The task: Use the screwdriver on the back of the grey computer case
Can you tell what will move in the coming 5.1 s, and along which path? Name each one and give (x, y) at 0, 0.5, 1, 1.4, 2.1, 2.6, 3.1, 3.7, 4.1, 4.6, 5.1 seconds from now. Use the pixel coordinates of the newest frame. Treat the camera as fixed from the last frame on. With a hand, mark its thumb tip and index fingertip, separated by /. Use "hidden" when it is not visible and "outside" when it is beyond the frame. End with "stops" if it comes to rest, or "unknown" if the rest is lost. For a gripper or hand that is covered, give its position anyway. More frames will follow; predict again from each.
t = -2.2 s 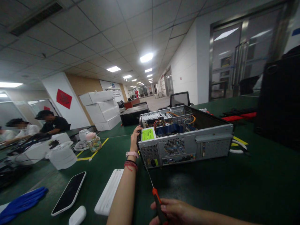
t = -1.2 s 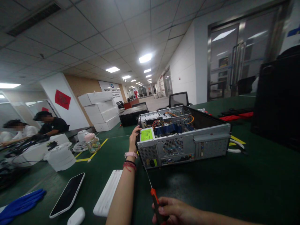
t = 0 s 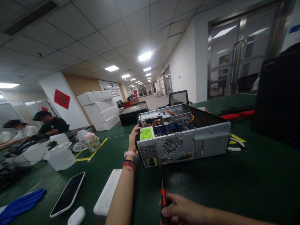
orange and black screwdriver: (164, 196) (163, 196) (166, 195) (172, 192) (171, 192) (172, 191) (172, 192) (171, 192) (174, 190) (173, 192) (172, 193)
right hand: (165, 214)/(162, 205) (164, 213)/(161, 205) (164, 209)/(163, 203) (174, 206)/(172, 203) (176, 203)/(170, 204) (175, 203)/(175, 203) (176, 202)/(172, 202) (175, 203)/(170, 202) (174, 201)/(174, 200) (175, 204)/(174, 204) (177, 202)/(175, 208)

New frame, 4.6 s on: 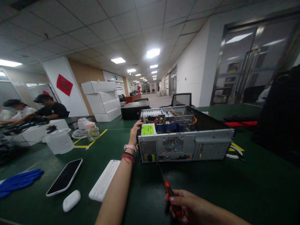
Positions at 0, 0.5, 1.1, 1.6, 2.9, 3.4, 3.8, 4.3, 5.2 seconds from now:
right hand: (169, 199)/(167, 199) (171, 198)/(168, 203) (171, 200)/(169, 202) (172, 200)/(167, 200) (170, 197)/(166, 198) (169, 194)/(169, 193) (169, 195)/(170, 194) (171, 197)/(169, 195) (170, 199)/(167, 194)

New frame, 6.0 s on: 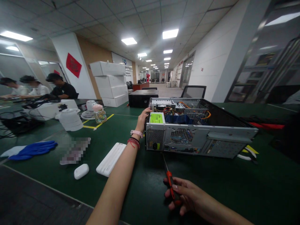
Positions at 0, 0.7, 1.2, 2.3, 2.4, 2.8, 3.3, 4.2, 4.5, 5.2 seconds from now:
orange and black screwdriver: (170, 178) (172, 177) (170, 178) (169, 180) (169, 179) (172, 178) (172, 178) (170, 178) (171, 177) (152, 163)
right hand: (172, 184)/(166, 181) (172, 189)/(171, 184) (173, 189)/(166, 182) (174, 190)/(166, 185) (174, 191)/(166, 185) (173, 196)/(169, 185) (174, 195)/(170, 184) (175, 193)/(166, 183) (175, 193)/(167, 185) (149, 186)/(146, 175)

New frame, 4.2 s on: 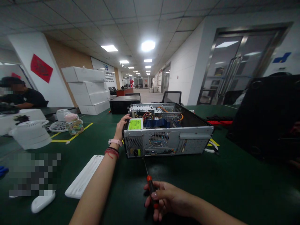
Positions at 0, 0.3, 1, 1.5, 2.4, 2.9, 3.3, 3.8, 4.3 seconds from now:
orange and black screwdriver: (150, 182) (150, 182) (129, 171) (129, 168) (128, 170) (128, 170) (127, 170) (129, 166) (130, 164)
right hand: (153, 197)/(146, 188) (154, 197)/(147, 190) (125, 196)/(124, 185) (124, 188)/(125, 181) (123, 189)/(124, 182) (123, 190)/(124, 182) (123, 189)/(123, 182) (125, 185)/(126, 181) (130, 182)/(122, 178)

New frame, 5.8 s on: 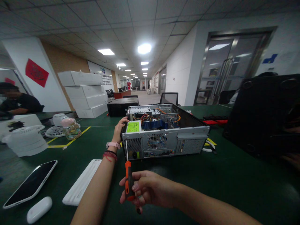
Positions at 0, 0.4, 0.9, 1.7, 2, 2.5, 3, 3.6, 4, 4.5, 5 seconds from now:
right hand: (135, 192)/(122, 183) (129, 194)/(122, 186) (129, 190)/(130, 188) (131, 190)/(123, 185) (134, 190)/(121, 185) (130, 191)/(124, 185) (129, 191)/(128, 185) (129, 195)/(127, 183) (128, 197)/(127, 185) (131, 195)/(121, 189) (129, 196)/(127, 187)

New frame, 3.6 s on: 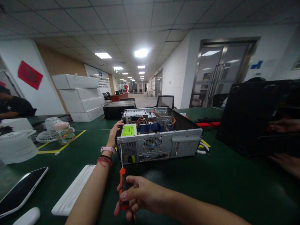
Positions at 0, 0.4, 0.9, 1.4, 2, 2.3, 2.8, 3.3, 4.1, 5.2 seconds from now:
right hand: (121, 201)/(121, 189) (121, 203)/(121, 191) (124, 202)/(114, 195) (121, 203)/(121, 193) (125, 192)/(120, 186) (128, 194)/(116, 191) (121, 192)/(114, 188) (121, 194)/(122, 189) (127, 195)/(113, 192) (118, 197)/(116, 197)

